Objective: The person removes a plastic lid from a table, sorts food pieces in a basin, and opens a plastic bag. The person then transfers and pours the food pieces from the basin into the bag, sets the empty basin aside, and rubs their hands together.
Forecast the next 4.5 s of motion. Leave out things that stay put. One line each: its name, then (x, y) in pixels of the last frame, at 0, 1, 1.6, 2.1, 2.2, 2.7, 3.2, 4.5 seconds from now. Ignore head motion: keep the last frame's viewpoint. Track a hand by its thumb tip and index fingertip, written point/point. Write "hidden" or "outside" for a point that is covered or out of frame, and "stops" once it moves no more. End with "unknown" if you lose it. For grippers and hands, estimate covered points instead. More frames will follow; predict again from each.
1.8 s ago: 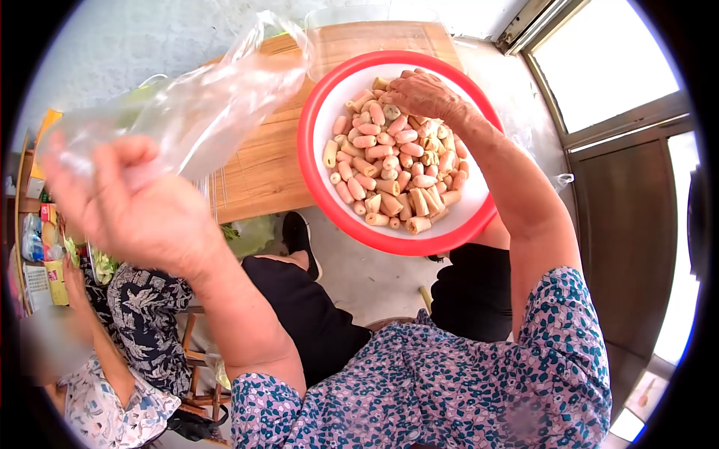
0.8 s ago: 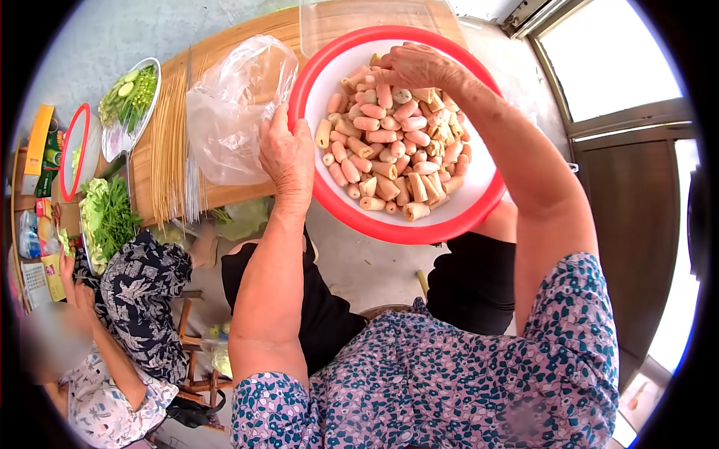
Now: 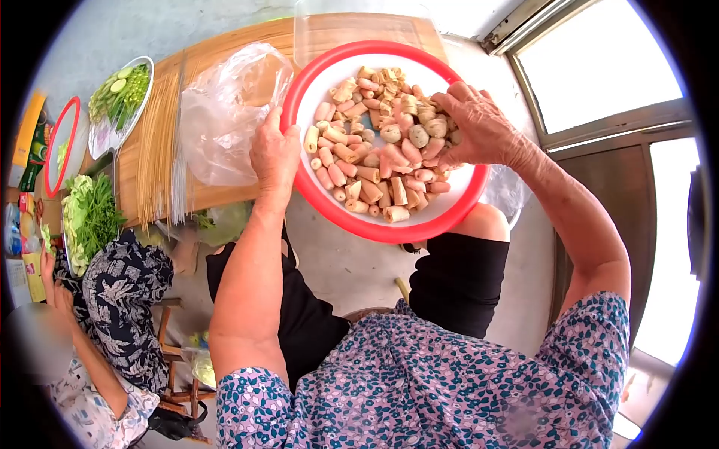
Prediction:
clear plastic bag: (230, 116) (220, 118) (216, 151) (177, 154) (178, 153) (222, 170) (200, 173) (191, 171)
large handful of sausage pieces and meatballs: (418, 132) (440, 95) (323, 51) (273, 113) (273, 115) (232, 140) (195, 133) (189, 182)
pile of sausage pieces and rolls: (373, 155) (383, 139) stops
left hand: (295, 127)/(280, 111) (182, 138)/(188, 121) (183, 147)/(180, 104) (185, 121)/(201, 86) (201, 108)/(200, 82) (177, 129)/(167, 87) (151, 134)/(149, 101) (72, 178)/(70, 156)
right hand: (456, 164)/(436, 94) (461, 130)/(490, 62) (369, 59)/(393, 16) (296, 148)/(321, 61) (297, 153)/(318, 64) (266, 163)/(245, 94) (235, 151)/(205, 88) (255, 87)/(255, 91)

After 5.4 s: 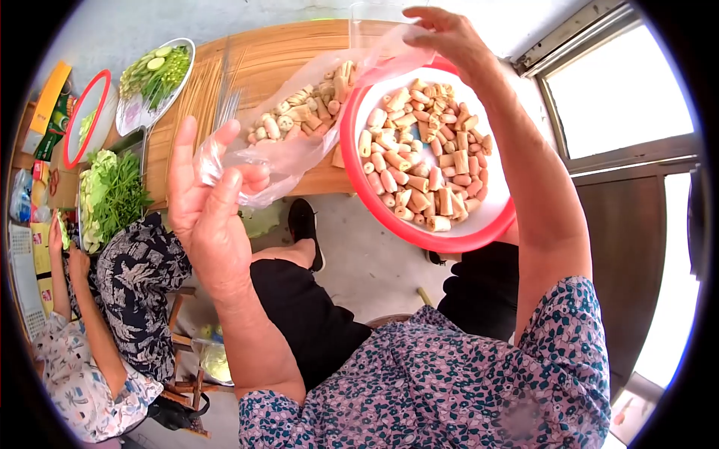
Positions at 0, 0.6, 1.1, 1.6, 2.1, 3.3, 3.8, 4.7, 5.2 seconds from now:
clear plastic bag: (298, 118) (323, 126) (321, 132) (321, 131) (300, 129) (320, 134) (291, 131) (309, 130) (315, 118)
large handful of sausage pieces and meatballs: (298, 114) (318, 121) (315, 131) (314, 132) (296, 127) hidden hidden hidden hidden
left hand: (233, 170)/(196, 124) (250, 180)/(215, 142) (258, 167)/(234, 132) (260, 163)/(235, 128) (224, 179)/(209, 136) (228, 170)/(217, 122) (219, 203)/(187, 132) (222, 183)/(194, 125) (235, 166)/(210, 114)
right hand: (409, 30)/(405, 18) (473, 114)/(476, 100) (432, 183)/(431, 148) (420, 199)/(413, 178) (388, 147)/(377, 132) (380, 185)/(391, 158) (412, 146)/(412, 145) (448, 133)/(466, 107) (428, 154)/(438, 113)

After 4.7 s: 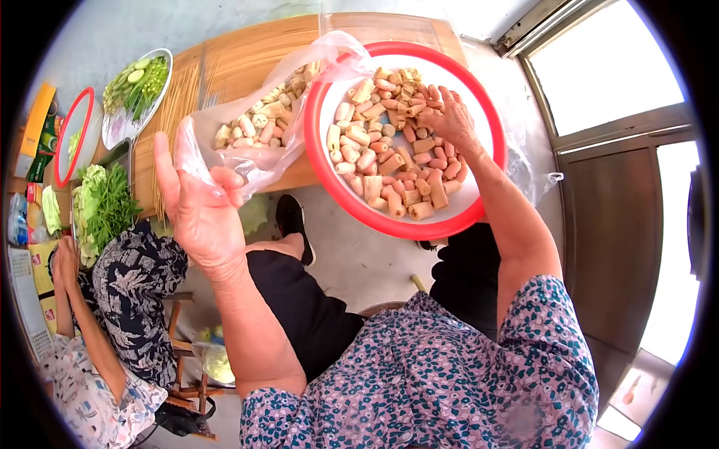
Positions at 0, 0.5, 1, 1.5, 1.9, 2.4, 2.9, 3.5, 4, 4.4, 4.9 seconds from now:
clear plastic bag: (264, 121) (270, 110) (270, 113) (270, 121) (239, 131) (250, 129) (240, 129) (240, 130) (254, 121) stops
small handful of sausage pieces and rolls: hidden hidden (406, 132) (435, 116) (329, 122) (283, 143) (274, 176) (262, 133) (254, 126) hidden hidden
left hand: (183, 177)/(162, 130) (194, 161)/(176, 118) (198, 151)/(187, 112) (220, 138)/(224, 105) (293, 159)/(293, 123) (244, 167)/(242, 155) (237, 195)/(241, 187) (232, 174)/(234, 162) (217, 147)/(205, 115) (208, 137)/(192, 101) (183, 163)/(172, 125)
right hand: (422, 115)/(439, 87) (405, 138)/(413, 96) (398, 152)/(400, 127) (432, 114)/(421, 109) (319, 126)/(308, 127) (270, 119)/(267, 130) (253, 165)/(252, 171) (251, 101)/(254, 104) (284, 120)/(286, 104) (359, 95)/(359, 87) (354, 177)/(336, 146)

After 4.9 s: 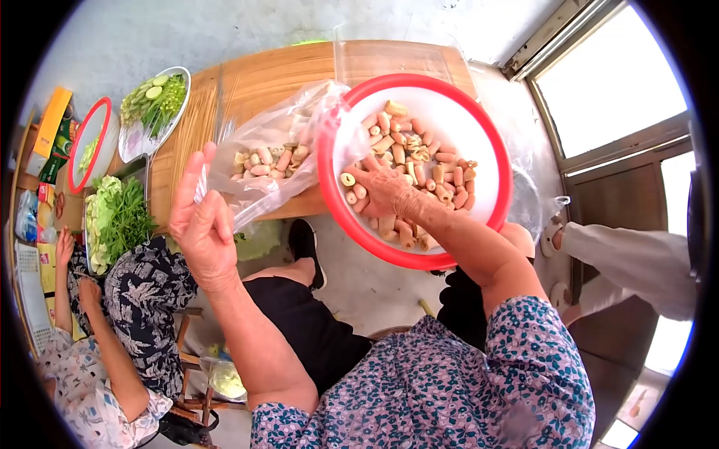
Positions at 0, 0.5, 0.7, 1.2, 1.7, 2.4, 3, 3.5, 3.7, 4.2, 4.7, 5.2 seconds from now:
clear plastic bag: (275, 155) (257, 179) (249, 185) (282, 181) (290, 194) (282, 194) (286, 184) (281, 172) (280, 171) (276, 168) (267, 163) (277, 148)
left hand: (210, 191)/(198, 153) (212, 231)/(197, 180) (218, 235)/(196, 180) (269, 263)/(233, 189) (254, 264)/(215, 191) (254, 250)/(224, 180) (250, 244)/(222, 180) (249, 223)/(224, 163) (252, 218)/(227, 160) (251, 212)/(227, 159) (244, 189)/(236, 150) (224, 191)/(248, 147)
right hand: (366, 206)/(350, 176) (375, 190)/(370, 185) (391, 160)/(386, 158) (267, 142)/(255, 156) (403, 131)/(415, 118) (363, 203)/(363, 194) (330, 127)/(323, 127) (351, 136)/(357, 136) (339, 150)/(342, 155) (328, 149)/(324, 156) (322, 162)/(328, 153) (253, 123)/(256, 135)

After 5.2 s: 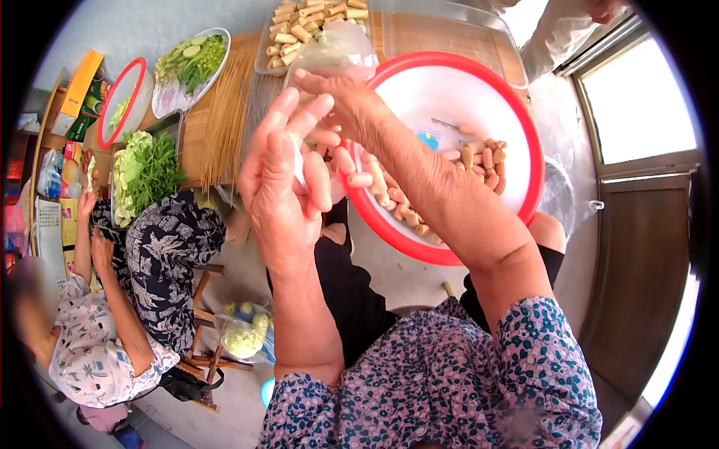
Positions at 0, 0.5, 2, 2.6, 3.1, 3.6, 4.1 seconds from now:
clear plastic bag: (328, 95) (328, 112) (327, 105) (341, 91) (354, 84) (347, 102) (306, 138)
white basin with red rim: (440, 157) (440, 157) (440, 157) (440, 157) (434, 163) (459, 180) (506, 172)
pile of sausage pieces and rolls: (438, 189) (438, 189) (438, 189) (438, 189) (441, 196) (467, 215) (496, 218)
left hand: (267, 132)/(295, 94) (267, 137)/(295, 98) (249, 143)/(281, 105) (252, 127)/(289, 89) (267, 112)/(302, 81) (274, 127)/(292, 93) (327, 190)/(315, 156)
right hand: (299, 77)/(300, 91) (384, 146)/(387, 132) (372, 161)/(370, 147) (310, 92)/(314, 72) (517, 150)/(537, 126) (548, 179)/(549, 167) (613, 211)/(606, 188)

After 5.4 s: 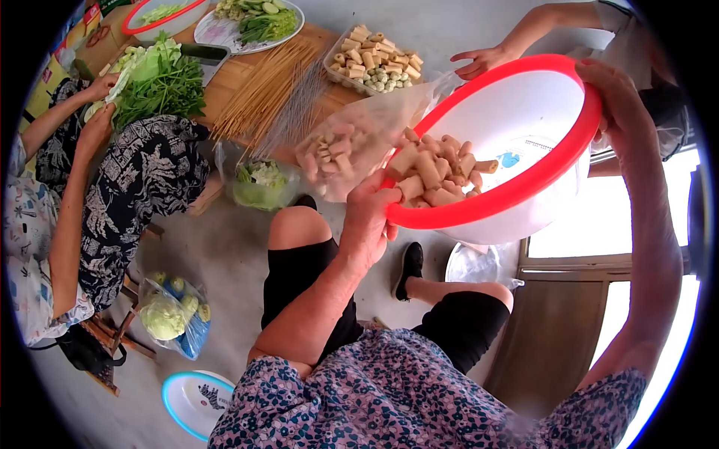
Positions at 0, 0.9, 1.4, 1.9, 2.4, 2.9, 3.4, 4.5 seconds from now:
clear plastic bag: (354, 144) (358, 147) (360, 144) (359, 150) (360, 153) (363, 156) (368, 157) (422, 181)
white basin with red rim: (494, 148) (491, 152) (499, 150) (496, 159) (499, 164) (505, 170) (523, 188) (497, 251)
pile of sausage pieces and rolls: (436, 171) (432, 168) (431, 168) (425, 171) (423, 167) (363, 167) (371, 170) (459, 214)
left hand: (400, 191)/(407, 177) (404, 198)/(414, 179) (408, 200)/(415, 185) (408, 207)/(416, 190) (407, 213)/(413, 197) (412, 212)/(419, 192) (424, 192)/(422, 169) (522, 162)/(518, 148)
right hand: (578, 64)/(570, 71) (579, 71)/(571, 69) (585, 78)/(575, 70) (583, 84)/(577, 78) (583, 91)/(577, 79) (588, 96)/(580, 81) (617, 150)/(613, 135) (550, 277)/(547, 271)

